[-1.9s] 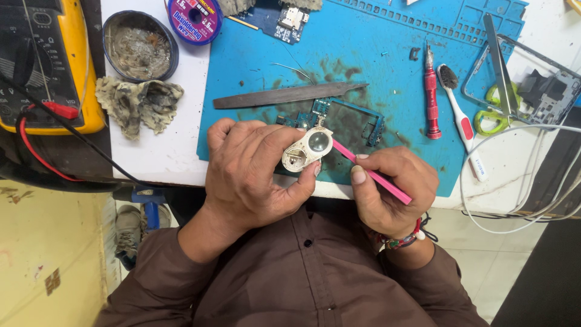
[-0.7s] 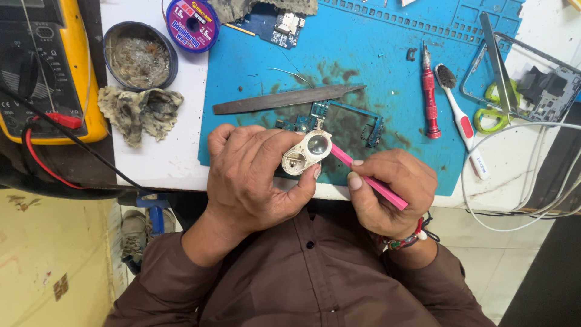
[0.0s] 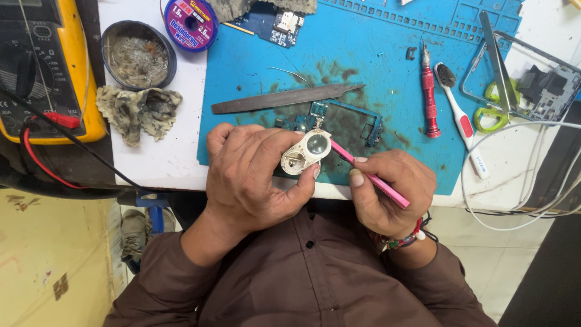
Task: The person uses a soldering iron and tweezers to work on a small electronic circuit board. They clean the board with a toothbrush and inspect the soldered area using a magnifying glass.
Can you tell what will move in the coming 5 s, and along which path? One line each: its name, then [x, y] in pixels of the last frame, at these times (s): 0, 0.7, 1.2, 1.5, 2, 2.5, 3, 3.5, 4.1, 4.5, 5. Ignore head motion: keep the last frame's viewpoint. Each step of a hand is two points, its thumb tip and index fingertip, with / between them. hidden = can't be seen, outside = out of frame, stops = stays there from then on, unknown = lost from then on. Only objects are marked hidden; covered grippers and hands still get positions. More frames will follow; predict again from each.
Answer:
pink-handled blade tool: [369, 174] [367, 175] [368, 175] [367, 174] [368, 173] [369, 172] [368, 172] [371, 172] [370, 172] [373, 167] [384, 157]
right hand: [357, 168]/[363, 160] [354, 167]/[361, 161] [355, 167]/[361, 161] [355, 167]/[362, 161] [355, 167]/[361, 161] [358, 165]/[363, 161] [356, 164]/[363, 159] [356, 165]/[362, 161] [357, 164]/[363, 160] [361, 161]/[367, 157] [372, 153]/[378, 145]

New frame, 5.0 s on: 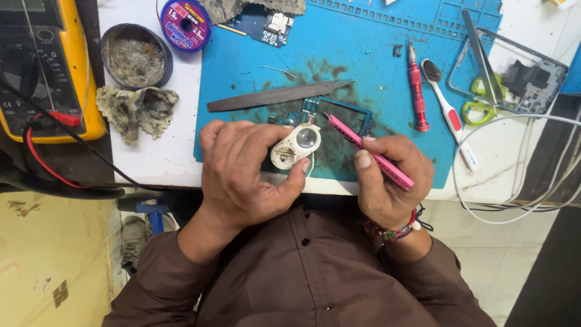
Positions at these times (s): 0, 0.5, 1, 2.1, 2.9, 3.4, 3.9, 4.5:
white magnifying loupe: [296, 146] [283, 157] [224, 99] [224, 99] [224, 99] [224, 99] hidden hidden
pink-handled blade tool: [370, 151] [357, 97] [379, 100] stops
metal tweezers: [483, 58] [483, 58] [492, 52] [257, 245] [199, 230] [399, 179] [377, 170] [377, 172]
black and yellow hot-air soldering gun: hidden hidden hidden hidden [197, 214] [148, 165] [187, 90] [197, 91]
left hand: [302, 159]/[286, 133] [286, 149]/[267, 124] [236, 122]/[196, 83] outside [203, 283]/[177, 212] [151, 128]/[166, 127] [217, 39]/[220, 69] [226, 49]/[225, 73]
right hand: [363, 150]/[369, 142] [362, 134]/[371, 114] [481, 69]/[500, 53] [265, 245]/[244, 259] [215, 232]/[180, 236] [381, 175]/[392, 149] [357, 169]/[365, 156] [355, 170]/[365, 158]

